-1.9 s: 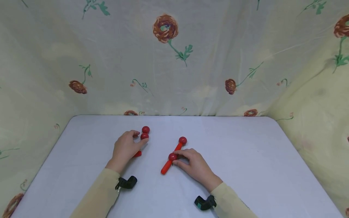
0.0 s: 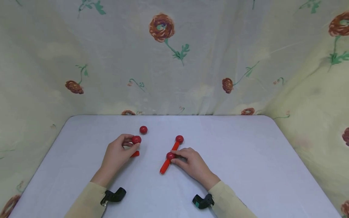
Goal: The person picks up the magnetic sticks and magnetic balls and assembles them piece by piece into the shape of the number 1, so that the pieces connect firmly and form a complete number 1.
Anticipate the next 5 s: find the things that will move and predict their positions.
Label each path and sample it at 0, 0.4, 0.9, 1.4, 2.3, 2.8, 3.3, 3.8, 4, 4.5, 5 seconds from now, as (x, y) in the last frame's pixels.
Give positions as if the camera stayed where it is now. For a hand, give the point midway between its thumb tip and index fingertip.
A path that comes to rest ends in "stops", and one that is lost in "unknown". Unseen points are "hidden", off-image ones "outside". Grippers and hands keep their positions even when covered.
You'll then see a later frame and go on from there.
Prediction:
red magnetic ball: (136, 140) (140, 151) (147, 161) (147, 163) (151, 172) (152, 173) (153, 175) (154, 176) (155, 176) (157, 176) (158, 177)
left hand: (143, 139) (146, 149) (153, 158) (154, 161) (157, 169) (158, 170) (158, 172) (159, 173) (160, 173) (162, 173) (163, 173)

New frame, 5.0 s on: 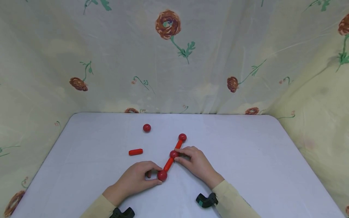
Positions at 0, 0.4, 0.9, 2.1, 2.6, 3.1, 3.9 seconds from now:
red magnetic ball-and-stick chain: (173, 154) (173, 154) (174, 154) (175, 152) (175, 151) (176, 151) (177, 147)
red magnetic ball: (162, 176) (162, 176) (162, 175) (163, 172) (164, 172) (164, 172) (167, 166)
left hand: (167, 172) (167, 172) (167, 171) (165, 168) (154, 154) (144, 147) (144, 149)
right hand: (178, 152) (178, 152) (179, 152) (180, 150) (180, 150) (180, 150) (182, 146)

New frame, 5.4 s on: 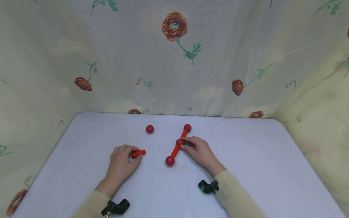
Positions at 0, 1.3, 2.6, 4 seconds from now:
red magnetic stick: (139, 154) (145, 158) (156, 165) (162, 169)
left hand: (145, 151) (153, 155) (163, 162) (168, 166)

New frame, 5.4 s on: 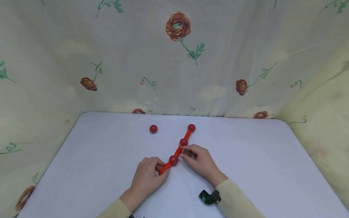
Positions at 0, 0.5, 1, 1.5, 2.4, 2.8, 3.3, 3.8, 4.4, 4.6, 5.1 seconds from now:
left hand: (171, 165) (171, 165) (171, 165) (171, 166) (172, 165) (171, 162) (158, 142) (157, 135) (159, 128) stops
right hand: (184, 149) (180, 155) stops

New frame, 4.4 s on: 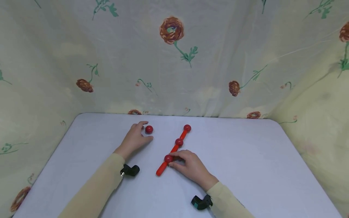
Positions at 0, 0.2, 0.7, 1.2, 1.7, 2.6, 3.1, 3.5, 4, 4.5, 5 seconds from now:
red magnetic ball: (149, 130) (149, 130) (146, 131) (145, 132) (143, 134) (138, 150) (139, 157) (140, 159) (144, 165) stops
left hand: (155, 128) (157, 128) (157, 130) (155, 131) (151, 132) (147, 146) (147, 153) (149, 155) (153, 161) stops

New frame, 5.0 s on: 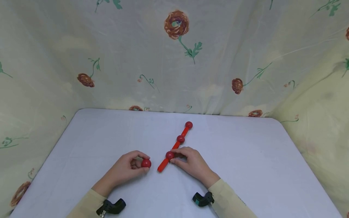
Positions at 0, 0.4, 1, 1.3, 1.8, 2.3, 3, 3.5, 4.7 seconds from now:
red magnetic ball-and-stick chain: (181, 139) (181, 139) (180, 139) (181, 139) (180, 139) (181, 139) (180, 139) (178, 144) (170, 146)
red magnetic ball: (170, 156) (170, 155) (170, 155) (170, 156) (170, 156) (170, 156) (170, 156) (169, 163) (168, 169)
red magnetic stick: (163, 165) (163, 165) (163, 165) (163, 165) (163, 165) (163, 165) (163, 165) (163, 173) (166, 182)
red magnetic ball: (146, 164) (149, 170) (149, 173) (151, 174) (154, 174) (155, 174) (156, 174) (156, 184) (164, 196)
left hand: (155, 160) (156, 166) (157, 170) (158, 172) (161, 172) (162, 172) (162, 172) (162, 180) (169, 192)
right hand: (175, 154) (175, 153) (175, 153) (175, 154) (175, 154) (175, 154) (178, 147) (182, 142) (176, 144)

